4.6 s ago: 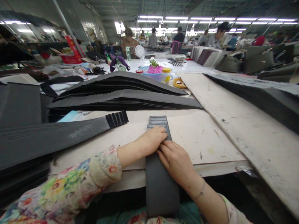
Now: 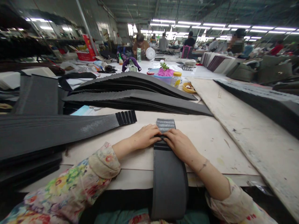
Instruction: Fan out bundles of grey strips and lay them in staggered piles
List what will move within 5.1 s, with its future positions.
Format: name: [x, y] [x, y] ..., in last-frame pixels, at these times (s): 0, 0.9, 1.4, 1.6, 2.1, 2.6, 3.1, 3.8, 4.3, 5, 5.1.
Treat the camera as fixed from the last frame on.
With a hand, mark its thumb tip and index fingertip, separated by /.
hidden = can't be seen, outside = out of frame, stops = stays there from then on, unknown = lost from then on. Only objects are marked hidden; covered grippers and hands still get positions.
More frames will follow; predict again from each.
left hand: [161, 140]/[162, 137] [155, 128]/[155, 129] [168, 128]/[169, 124] [169, 132]/[175, 126] [168, 131]/[172, 132] [168, 134]/[172, 134] [162, 135]/[162, 129] [156, 136]/[158, 132] [154, 126]/[156, 127] [168, 122]/[168, 122] [169, 125]/[172, 122]
right hand: [165, 138]/[163, 137] [166, 139]/[168, 141] [167, 139]/[168, 142] [168, 139]/[168, 141] [168, 139]/[168, 142] [168, 139]/[168, 141] [164, 135]/[164, 129] [163, 135]/[161, 132] [163, 136]/[159, 131] [166, 134]/[164, 136] [166, 134]/[165, 136]

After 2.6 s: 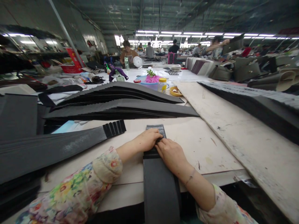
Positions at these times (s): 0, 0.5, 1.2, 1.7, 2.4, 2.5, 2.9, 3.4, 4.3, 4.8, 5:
left hand: [158, 140]/[162, 140] [152, 142]/[151, 136] [146, 144]/[147, 139] [143, 134]/[145, 134] [156, 129]/[157, 127] [158, 131]/[161, 127] [157, 133]/[162, 132] [160, 135]/[162, 137] [149, 136]/[152, 135] [144, 137]/[150, 136] [141, 138]/[147, 137]
right hand: [158, 146]/[158, 148] [153, 142]/[153, 136] [152, 142]/[151, 139] [153, 143]/[149, 139] [155, 141]/[154, 143] [155, 141]/[155, 142] [156, 141]/[156, 143] [157, 141]/[156, 143] [153, 137]/[152, 134] [153, 138]/[153, 137] [153, 138]/[153, 137]

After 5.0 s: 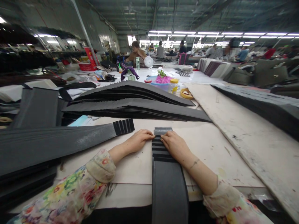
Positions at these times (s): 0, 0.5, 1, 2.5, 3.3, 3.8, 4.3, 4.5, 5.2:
bundle of grey strips with folded black ends: [169, 175] [168, 175] [168, 175] [166, 169] [171, 170] stops
left hand: [149, 138]/[155, 138] [156, 129]/[155, 130] [156, 130]/[154, 130] [168, 134]/[171, 136] [159, 133]/[161, 131] [156, 133]/[159, 134] [152, 127]/[156, 127] [160, 126]/[160, 128] [167, 130]/[170, 130]
right hand: [162, 139]/[161, 139] [163, 139]/[162, 140] [163, 139]/[163, 141] [165, 139]/[163, 141] [162, 135]/[162, 131] [163, 135]/[163, 134] [164, 134]/[165, 136] stops

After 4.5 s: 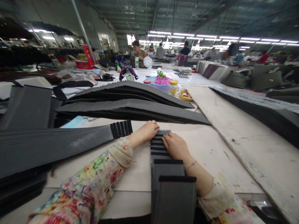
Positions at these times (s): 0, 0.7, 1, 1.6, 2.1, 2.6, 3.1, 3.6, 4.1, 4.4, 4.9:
bundle of grey strips with folded black ends: [169, 175] [168, 176] [169, 176] [171, 176] [172, 174] [175, 177] [176, 179] [173, 175] [172, 177] [172, 180] [171, 174]
left hand: [159, 129]/[159, 131] [166, 133]/[169, 133] [166, 133]/[170, 133] [165, 133]/[168, 135] [160, 136]/[162, 131] [160, 135]/[164, 132] [161, 135]/[163, 135] [157, 137]/[157, 132] [157, 136]/[157, 134] [156, 135]/[158, 134] outside/[170, 186]
right hand: [163, 138]/[164, 140] [164, 139]/[164, 141] [164, 139]/[165, 142] [165, 139]/[165, 141] [164, 135]/[165, 126] [164, 137]/[166, 131] [164, 136]/[166, 136] [162, 135]/[165, 134] [158, 137]/[158, 134] stops

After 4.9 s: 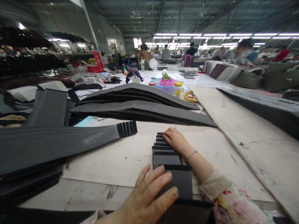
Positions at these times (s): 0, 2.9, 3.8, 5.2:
bundle of grey strips with folded black ends: [174, 174] [47, 147] hidden [123, 140]
bundle of grey strips with folded black ends: [62, 141] [43, 155] hidden [124, 133]
left hand: outside/[172, 186] [93, 120]/[89, 123] unknown
right hand: [163, 136]/[162, 136] [79, 166]/[81, 157] [112, 175]/[109, 161] [208, 127]/[189, 125]

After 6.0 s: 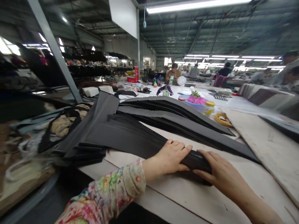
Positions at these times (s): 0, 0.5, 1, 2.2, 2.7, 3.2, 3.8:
bundle of grey strips with folded black ends: [147, 144] [184, 168] [184, 160] [187, 154] [169, 175] [170, 190] [177, 172]
bundle of grey strips with folded black ends: [149, 141] [185, 163] [185, 156] [188, 150] [171, 171] [175, 182] [174, 176]
left hand: [191, 172]/[193, 148] [149, 158]/[155, 143] [162, 157]/[168, 139] unknown

